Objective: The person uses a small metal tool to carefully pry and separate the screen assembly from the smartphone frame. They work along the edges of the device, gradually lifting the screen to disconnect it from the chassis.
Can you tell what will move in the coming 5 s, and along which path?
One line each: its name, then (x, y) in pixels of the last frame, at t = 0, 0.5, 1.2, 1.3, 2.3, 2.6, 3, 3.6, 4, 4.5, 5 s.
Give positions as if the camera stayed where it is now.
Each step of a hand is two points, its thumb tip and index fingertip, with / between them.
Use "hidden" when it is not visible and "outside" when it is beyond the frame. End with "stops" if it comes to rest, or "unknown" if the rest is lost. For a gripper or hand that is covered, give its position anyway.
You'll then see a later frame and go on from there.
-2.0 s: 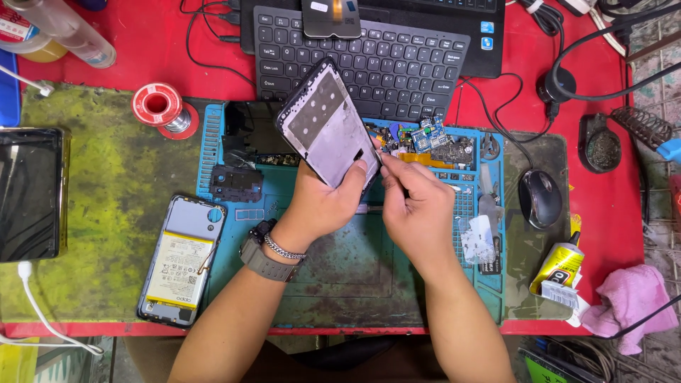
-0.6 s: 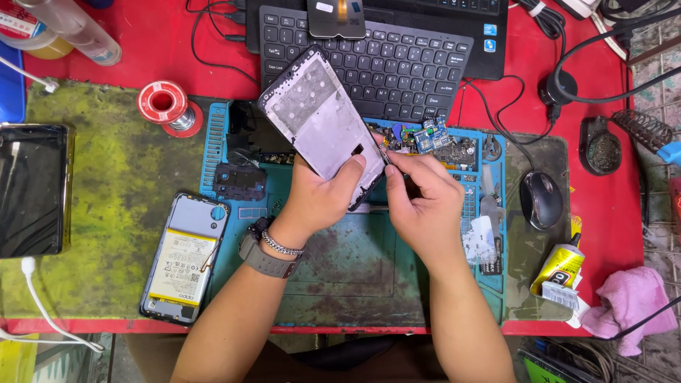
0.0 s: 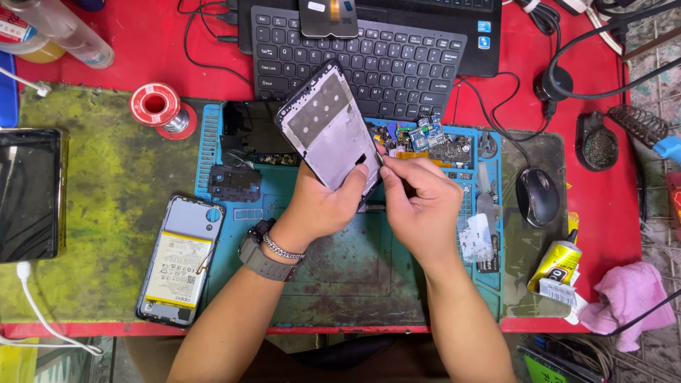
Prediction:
smartphone frame with silver inner plate: (329, 128) (320, 129) (316, 122) (316, 123) (330, 129) (326, 124) (321, 124) (311, 119) (315, 120) (310, 118) (305, 118)
small thin metal pry tool: (381, 161) (397, 153) (379, 159) (379, 159) (380, 162) (380, 157) (393, 154) (402, 162) (391, 166) (379, 171) (401, 147)
left hand: (374, 169)/(372, 140) (375, 170)/(370, 136) (360, 160)/(367, 133) (359, 159)/(366, 133) (369, 166)/(369, 136) (367, 162)/(361, 130) (369, 167)/(362, 132) (363, 158)/(359, 126) (366, 159)/(361, 127) (364, 155)/(358, 124) (357, 152)/(356, 121)
right hand: (386, 166)/(381, 158) (408, 160)/(400, 149) (386, 166)/(381, 150) (386, 166)/(381, 150) (383, 168)/(383, 157) (389, 162)/(383, 153) (403, 162)/(395, 150) (400, 165)/(403, 159) (408, 163)/(409, 158) (383, 163)/(378, 165) (409, 155)/(400, 134)

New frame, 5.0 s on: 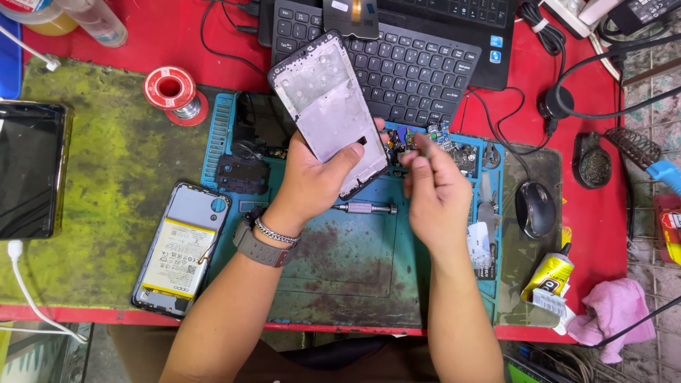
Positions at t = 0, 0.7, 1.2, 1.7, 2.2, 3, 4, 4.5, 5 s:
smartphone frame with silver inner plate: (329, 113) (328, 114) (329, 114) (328, 114) (326, 113) (344, 122) (344, 122) (334, 118) (335, 119)
small thin metal pry tool: (415, 150) (384, 161) (385, 159) (384, 160) (385, 162) (386, 160) (394, 155) (392, 157) (386, 159)
right hand: (422, 159)/(415, 138) (386, 172)/(392, 147) (389, 171)/(390, 148) (388, 174)/(388, 149) (390, 175)/(390, 150) (388, 175)/(391, 157) (404, 164)/(397, 150) (394, 166)/(397, 149) (389, 167)/(391, 150)

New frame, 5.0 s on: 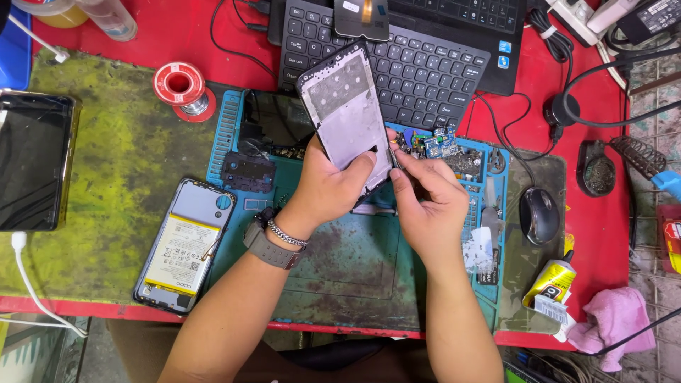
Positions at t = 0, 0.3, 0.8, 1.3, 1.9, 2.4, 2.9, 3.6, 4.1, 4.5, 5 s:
small thin metal pry tool: (395, 161) (395, 160) (394, 159) (395, 160) (400, 160) (398, 160) (410, 156) hidden hidden (393, 158) (390, 162)
left hand: (386, 158)/(385, 129) (390, 161)/(388, 132) (388, 161)/(388, 131) (392, 161)/(387, 128) (396, 159)/(388, 126) (391, 163)/(388, 131) (392, 152)/(386, 127) (378, 150)/(382, 119) (366, 134)/(368, 110) (377, 134)/(371, 115) (379, 134)/(375, 119)
right hand: (397, 169)/(399, 152) (397, 168)/(399, 152) (396, 169)/(401, 155) (399, 169)/(400, 157) (411, 166)/(402, 157) (402, 170)/(405, 163) (419, 166)/(416, 153) (449, 156)/(434, 162) (421, 160)/(412, 186) (391, 168)/(394, 148) (390, 172)/(393, 151)

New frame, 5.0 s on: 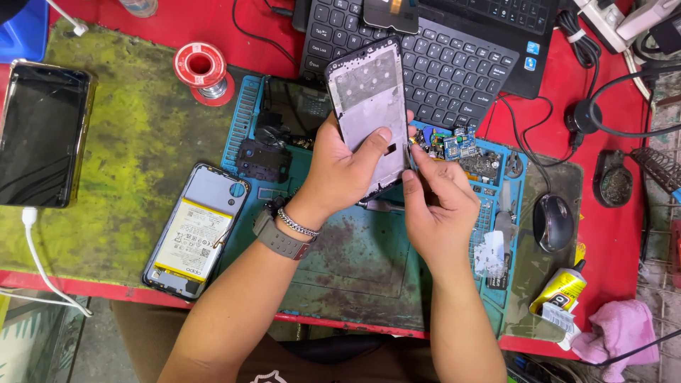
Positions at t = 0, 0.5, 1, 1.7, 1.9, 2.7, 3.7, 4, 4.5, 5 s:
smartphone frame with silver inner plate: (369, 117) (373, 121) (386, 126) (373, 127) (370, 125) (381, 130) (380, 125) (379, 124) (381, 126) (385, 127)
small thin metal pry tool: (412, 161) (414, 160) (415, 161) (432, 154) (429, 153) (422, 159) stops
left hand: (408, 131)/(404, 115) (408, 136)/(403, 117) (407, 147)/(401, 115) (408, 141)/(401, 119) (409, 136)/(402, 118) (416, 144)/(411, 128) (415, 142)/(408, 115) (412, 143)/(412, 118) (414, 146)/(413, 121) (426, 146)/(420, 126)
right hand: (411, 170)/(417, 149) (415, 170)/(419, 147) (415, 171)/(420, 150) (435, 165)/(436, 148) (430, 165)/(438, 145) (425, 166)/(423, 153) (425, 165)/(425, 142) (427, 165)/(433, 147) (427, 166)/(430, 149) (433, 169)/(430, 156)

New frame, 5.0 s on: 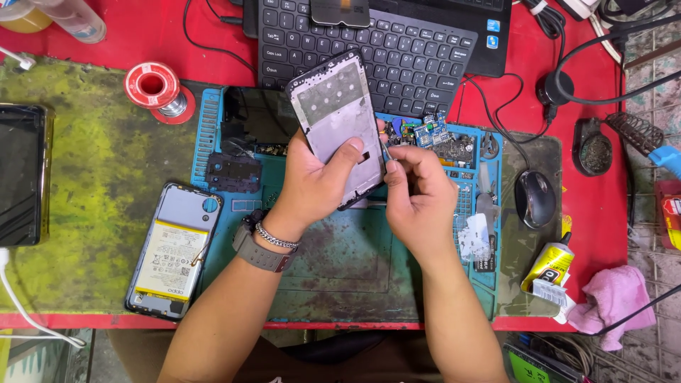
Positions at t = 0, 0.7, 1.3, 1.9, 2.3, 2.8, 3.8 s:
small thin metal pry tool: (387, 153) (396, 145) (381, 152) (392, 159) (416, 169) (390, 146) (377, 154)
left hand: (380, 141)/(373, 121) (371, 137)/(366, 123) (370, 138)/(365, 112) (367, 141)/(363, 119) (370, 137)/(365, 120) (366, 134)/(361, 110) (354, 143)/(368, 118)
right hand: (396, 161)/(391, 149) (409, 156)/(397, 144) (386, 160)/(383, 140) (408, 166)/(397, 165) (389, 159)/(399, 157) (392, 160)/(387, 139) (378, 171)/(376, 137)

